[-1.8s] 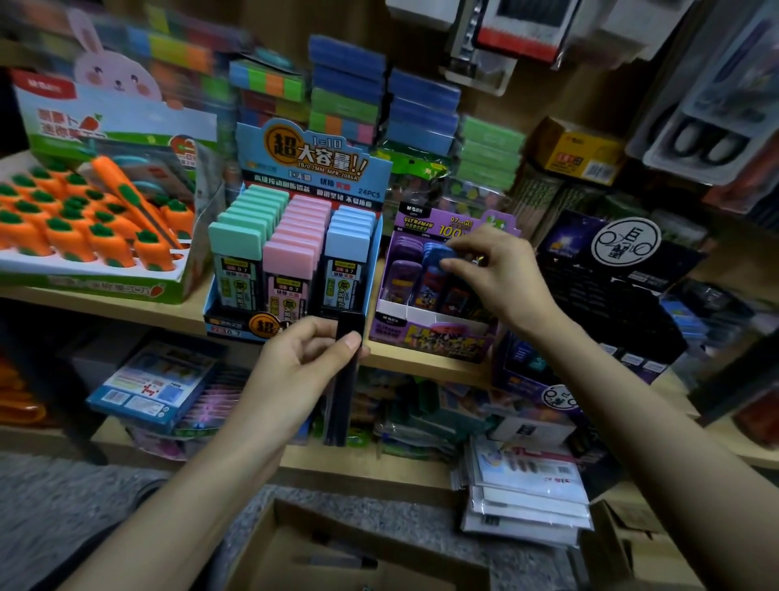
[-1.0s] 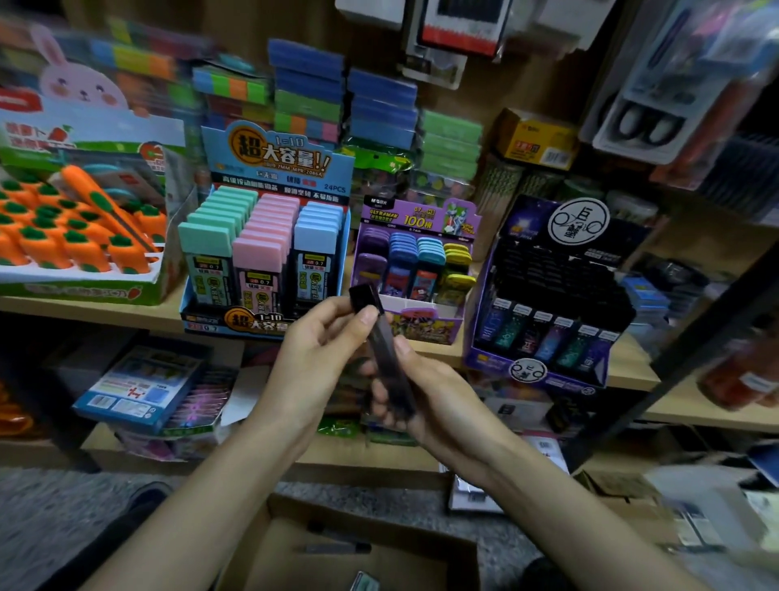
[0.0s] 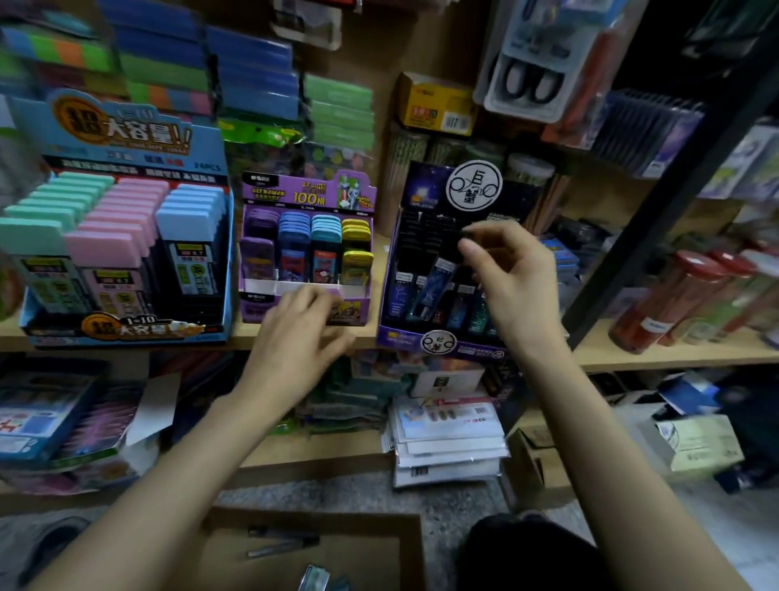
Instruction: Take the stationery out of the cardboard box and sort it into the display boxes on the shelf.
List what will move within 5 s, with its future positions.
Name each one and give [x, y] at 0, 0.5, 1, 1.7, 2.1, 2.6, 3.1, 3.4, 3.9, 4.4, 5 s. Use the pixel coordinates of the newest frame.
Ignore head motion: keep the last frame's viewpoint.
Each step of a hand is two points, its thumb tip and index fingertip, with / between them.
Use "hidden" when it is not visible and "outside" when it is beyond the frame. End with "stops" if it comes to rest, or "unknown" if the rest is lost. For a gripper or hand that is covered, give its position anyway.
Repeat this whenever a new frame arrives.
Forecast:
slim blue lead tube with black cap: [437, 278] [404, 292] [398, 304] [398, 304] [398, 304] [398, 304] [398, 304] [398, 304] [398, 304] hidden hidden
teal cartoon lead case: hidden hidden outside outside outside outside outside [264, 561] [228, 490] [149, 388] [114, 342]
teal cartoon lead case: hidden hidden outside outside outside outside [309, 589] [309, 556] [336, 472] [316, 317] [279, 224]
large mint-capped lead case: [314, 579] [314, 579] [314, 579] [314, 579] [314, 579] [314, 579] [314, 579] [291, 570] [261, 492] [220, 387] [203, 366]
left hand: [355, 329]/[343, 293] [338, 335]/[335, 296] [321, 413]/[319, 397] outside outside outside outside [300, 578]/[289, 550] [260, 499]/[244, 480] [216, 390]/[202, 366] [204, 365]/[194, 334]
right hand: [464, 239]/[462, 233] [416, 263]/[413, 255] [403, 337]/[410, 317] outside outside outside outside/[317, 574] [302, 562]/[311, 534] [334, 467]/[346, 468] [330, 316]/[339, 315] [287, 220]/[297, 220]

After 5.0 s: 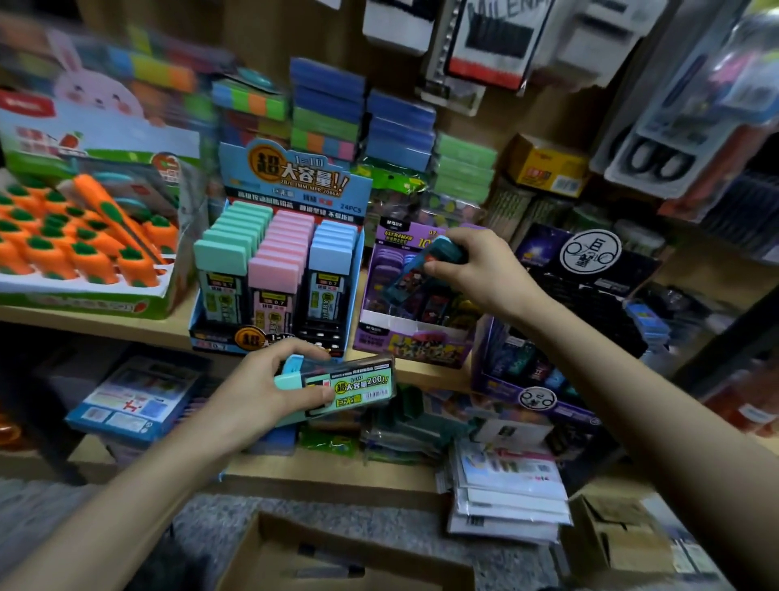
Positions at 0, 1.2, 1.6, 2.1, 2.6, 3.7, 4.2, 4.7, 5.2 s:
teal cartoon lead case: [299, 364] [364, 362] [435, 321] [445, 294] [438, 301] stops
teal cartoon lead case: [421, 271] [440, 302] hidden hidden hidden hidden hidden hidden hidden
large mint-capped lead case: [337, 390] [371, 391] [376, 376] [336, 360] [322, 364] [205, 283] [206, 287] [212, 293] [219, 317]
left hand: [337, 389]/[332, 359] [374, 396]/[375, 366] [382, 374]/[363, 338] [348, 351]/[342, 333] [338, 356]/[328, 337] [213, 344]/[197, 309] [214, 346]/[196, 314] [194, 346]/[180, 322] [282, 568]/[279, 554]
right hand: [421, 266]/[431, 267] [371, 350]/[368, 377] [431, 309]/[430, 308] [450, 285]/[456, 259] [452, 290]/[455, 271] [205, 244]/[216, 229] [195, 255]/[201, 238] [218, 264]/[226, 241] [369, 553]/[368, 552]

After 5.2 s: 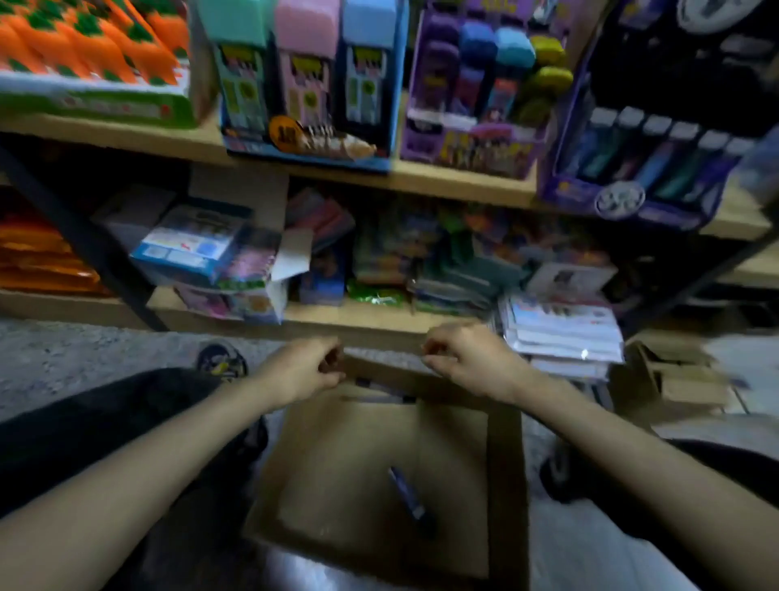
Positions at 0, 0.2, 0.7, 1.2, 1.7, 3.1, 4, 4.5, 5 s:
slim lavender lead tube with black cap: [411, 501] [411, 501] [405, 484] [443, 457] [465, 458] [533, 359] [754, 126] [733, 85] [670, 95]
slim purple lead tube with black cap: hidden hidden hidden hidden hidden [521, 398] [571, 118] [569, 91] [558, 82]
slim dark green lead tube with black cap: [381, 386] [381, 386] [381, 386] [396, 409] [384, 443] [463, 340] [470, 119] [470, 99] [455, 98]
slim violet lead tube with black cap: [385, 398] [385, 398] [385, 398] [394, 398] [388, 435] [456, 325] [460, 108] [458, 91] [442, 85]
left hand: [343, 371]/[338, 362] [360, 423]/[359, 401] [371, 419]/[375, 381] [386, 416]/[378, 392] [381, 457]/[370, 438] [487, 365]/[464, 359] [503, 134]/[487, 143] [497, 117]/[488, 123] [484, 108]/[476, 115]
right hand: [424, 355]/[422, 356] [440, 429]/[436, 427] [414, 497]/[418, 478] [444, 478]/[451, 465] [461, 488]/[456, 470] [508, 386]/[506, 385] [750, 143]/[763, 120] [701, 75]/[740, 74] [667, 53]/[687, 52]

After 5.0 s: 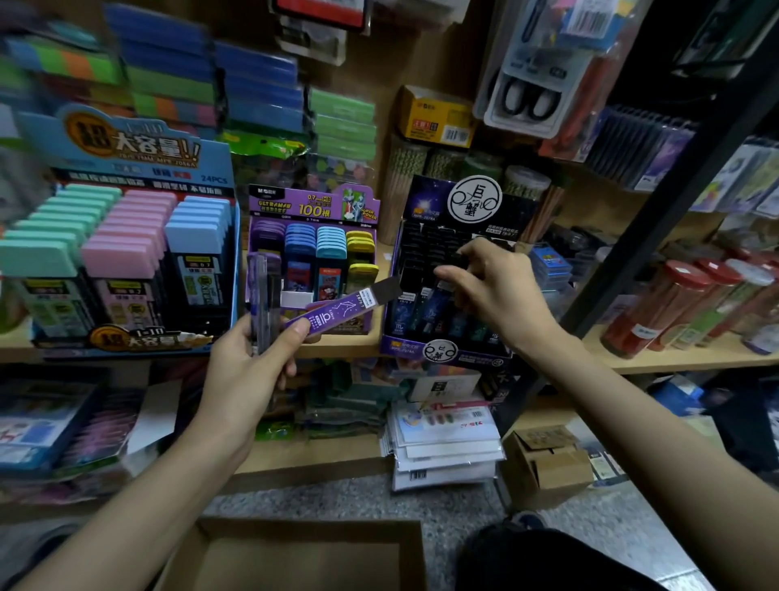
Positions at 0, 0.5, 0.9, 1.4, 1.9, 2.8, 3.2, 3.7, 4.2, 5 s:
slim lavender lead tube with black cap: [438, 300] hidden hidden hidden hidden [451, 318] [451, 318] [451, 318] [451, 318] hidden
slim purple lead tube with black cap: [344, 310] [359, 312] [390, 314] [469, 284] [453, 306] [437, 315] stops
slim dark green lead tube with black cap: [274, 311] [286, 310] [320, 332] [348, 345] [351, 356] [373, 386] [386, 370] [502, 297] [468, 314] hidden
slim violet lead tube with black cap: [259, 305] [272, 306] [309, 318] [341, 331] [343, 338] [373, 336] [390, 351] [380, 349] [393, 346] [404, 347]
left hand: [299, 319]/[295, 321] [312, 323]/[306, 327] [352, 331]/[345, 332] [369, 342]/[377, 348] [366, 349]/[376, 350] [384, 350]/[411, 362] [427, 388]/[412, 355] [404, 366]/[391, 356] [387, 366]/[394, 354] [439, 372]/[432, 358]
right hand: [435, 264]/[451, 259] [416, 285]/[436, 273] [428, 314]/[442, 285] [494, 261]/[508, 235] [468, 287]/[471, 263] [400, 341]/[390, 346] [403, 348]/[408, 354] [529, 278]/[537, 266] [485, 298]/[487, 283] [425, 344]/[424, 335]

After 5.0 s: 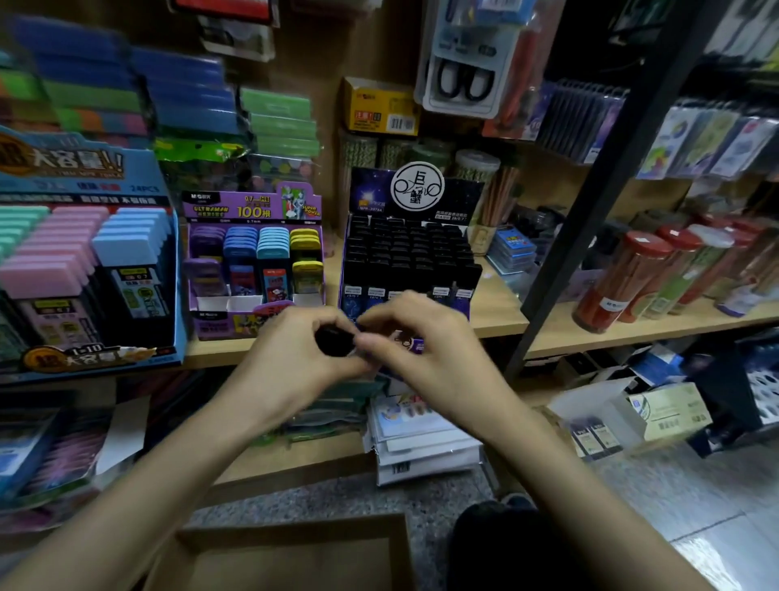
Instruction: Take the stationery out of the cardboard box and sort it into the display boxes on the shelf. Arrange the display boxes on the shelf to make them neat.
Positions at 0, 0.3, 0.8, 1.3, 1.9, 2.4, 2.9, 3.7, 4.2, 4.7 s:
slim violet lead tube with black cap: [337, 341] [375, 315] [443, 301] [438, 312] [441, 299] stops
left hand: [376, 364]/[367, 350] [400, 343]/[388, 322] [353, 341]/[337, 309] [354, 339]/[338, 305] [365, 308]/[344, 275] [380, 239]/[349, 220] [399, 228]/[386, 215] [192, 291]/[180, 255] [187, 265]/[192, 247] [182, 278]/[196, 243]
right hand: [356, 337]/[358, 327] [390, 318]/[390, 307] [456, 281]/[462, 278] [445, 291]/[449, 290] [435, 289]/[439, 268] [439, 232]/[447, 217] [413, 232]/[403, 214] [304, 249]/[309, 245] [304, 234]/[303, 224] [304, 253]/[295, 242]

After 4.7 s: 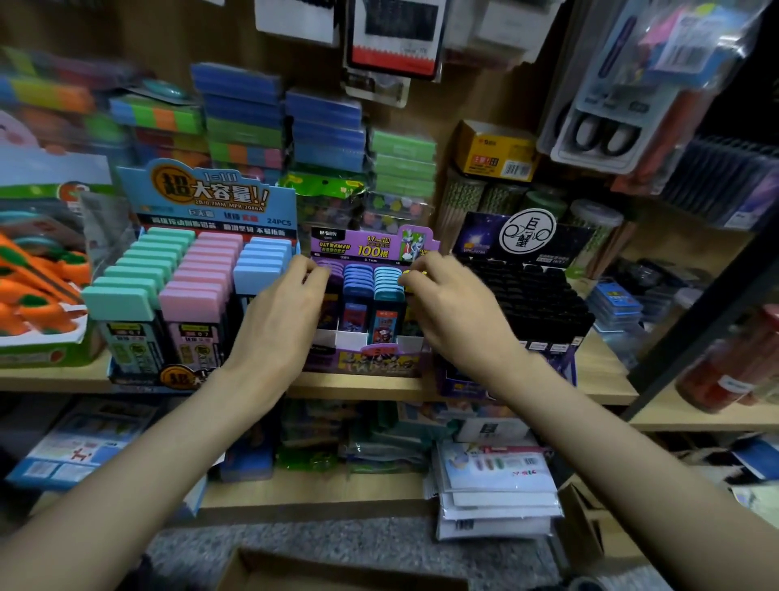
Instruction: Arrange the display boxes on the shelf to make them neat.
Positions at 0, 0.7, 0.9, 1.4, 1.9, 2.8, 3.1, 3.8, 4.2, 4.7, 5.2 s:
light blue display box of pastel lead cases: [198, 280] [210, 283] [217, 283] [221, 283] [232, 281] [226, 284] stops
left hand: [300, 310]/[318, 278] [256, 386]/[258, 355] [275, 383]/[278, 344] [280, 392]/[292, 365] [295, 383]/[298, 358] [346, 371]/[351, 340] [353, 368]/[355, 335] [521, 297]/[468, 268] [502, 276]/[465, 247] [509, 269]/[479, 241] [205, 280]/[203, 243]
right hand: [422, 300]/[413, 287] [346, 363]/[339, 338] [324, 363]/[320, 337] [334, 353]/[338, 350] [340, 352]/[342, 348] [412, 369]/[403, 332] [490, 382]/[489, 361] [588, 287]/[582, 272] [557, 291]/[564, 267] [536, 286]/[531, 262] [322, 284]/[317, 257]

